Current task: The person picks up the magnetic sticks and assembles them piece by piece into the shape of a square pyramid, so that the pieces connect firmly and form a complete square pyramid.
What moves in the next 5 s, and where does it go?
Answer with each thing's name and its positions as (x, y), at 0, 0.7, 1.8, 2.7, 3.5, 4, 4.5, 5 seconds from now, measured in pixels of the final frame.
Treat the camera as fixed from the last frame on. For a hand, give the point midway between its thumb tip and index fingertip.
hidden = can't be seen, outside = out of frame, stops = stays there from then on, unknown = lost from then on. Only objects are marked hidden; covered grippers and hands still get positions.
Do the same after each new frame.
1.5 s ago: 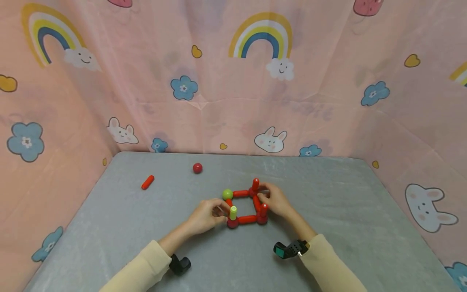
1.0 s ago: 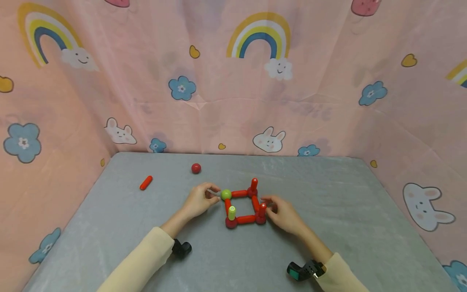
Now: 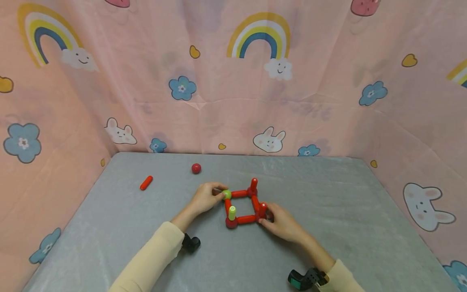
red magnetic stick: (147, 183) (147, 183) (147, 183) hidden (146, 181) (147, 182) (157, 176) (177, 179)
left hand: (234, 191) (228, 199) (221, 199) (169, 172) (155, 180) (155, 180) (166, 175) (186, 180)
right hand: (265, 213) (266, 201) (265, 195) stops

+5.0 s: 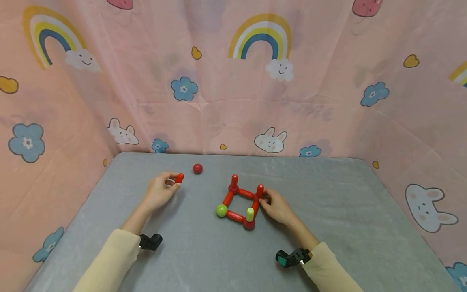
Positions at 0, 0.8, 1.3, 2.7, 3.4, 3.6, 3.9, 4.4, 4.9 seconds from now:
red magnetic stick: (179, 179) (210, 194) (221, 201) (222, 203) (225, 207) (226, 207) (225, 207) (228, 206) (232, 203)
left hand: (188, 180) (219, 196) (229, 201) (230, 207) (233, 213) (233, 212) (233, 208) (236, 206) (240, 203)
right hand: (266, 196) (265, 196) (266, 196) (262, 212) (260, 207) (261, 208) (262, 206) (259, 206) (256, 204)

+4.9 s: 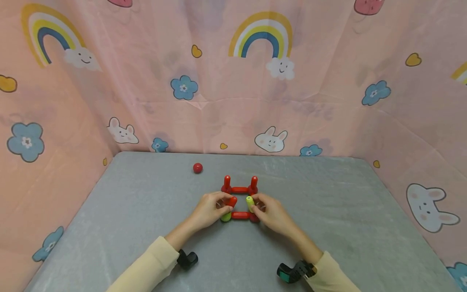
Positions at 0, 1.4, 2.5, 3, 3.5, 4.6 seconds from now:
left hand: (240, 203) (240, 199) (235, 179) (237, 182) (239, 186) (241, 189)
right hand: (257, 203) (254, 201) (260, 182) (258, 183) (255, 188) (253, 190)

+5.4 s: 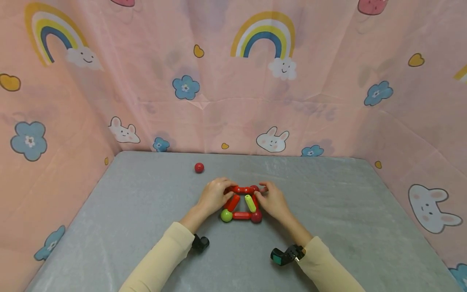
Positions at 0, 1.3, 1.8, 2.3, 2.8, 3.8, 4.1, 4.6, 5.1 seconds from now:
red magnetic ball: (199, 168) (199, 168) (199, 168) (199, 169) (202, 169) (236, 181) (242, 186) (243, 189) (243, 190)
left hand: (242, 189) (216, 166) (208, 165) (210, 167) (212, 167) (244, 181) (250, 187) stops

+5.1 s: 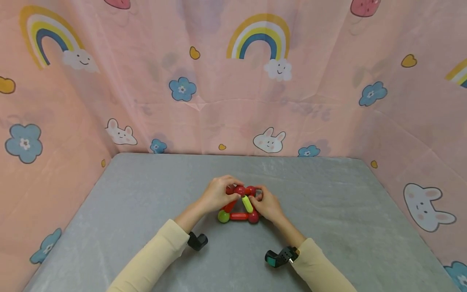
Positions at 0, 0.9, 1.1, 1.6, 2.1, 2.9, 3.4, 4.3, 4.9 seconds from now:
left hand: (248, 190) (248, 190) (248, 190) (247, 190) (247, 190) (238, 202) (239, 202) (231, 209) (234, 201)
right hand: (258, 192) (257, 192) (253, 197) (252, 201) (251, 196) (248, 193) (248, 193) (258, 207) (260, 201)

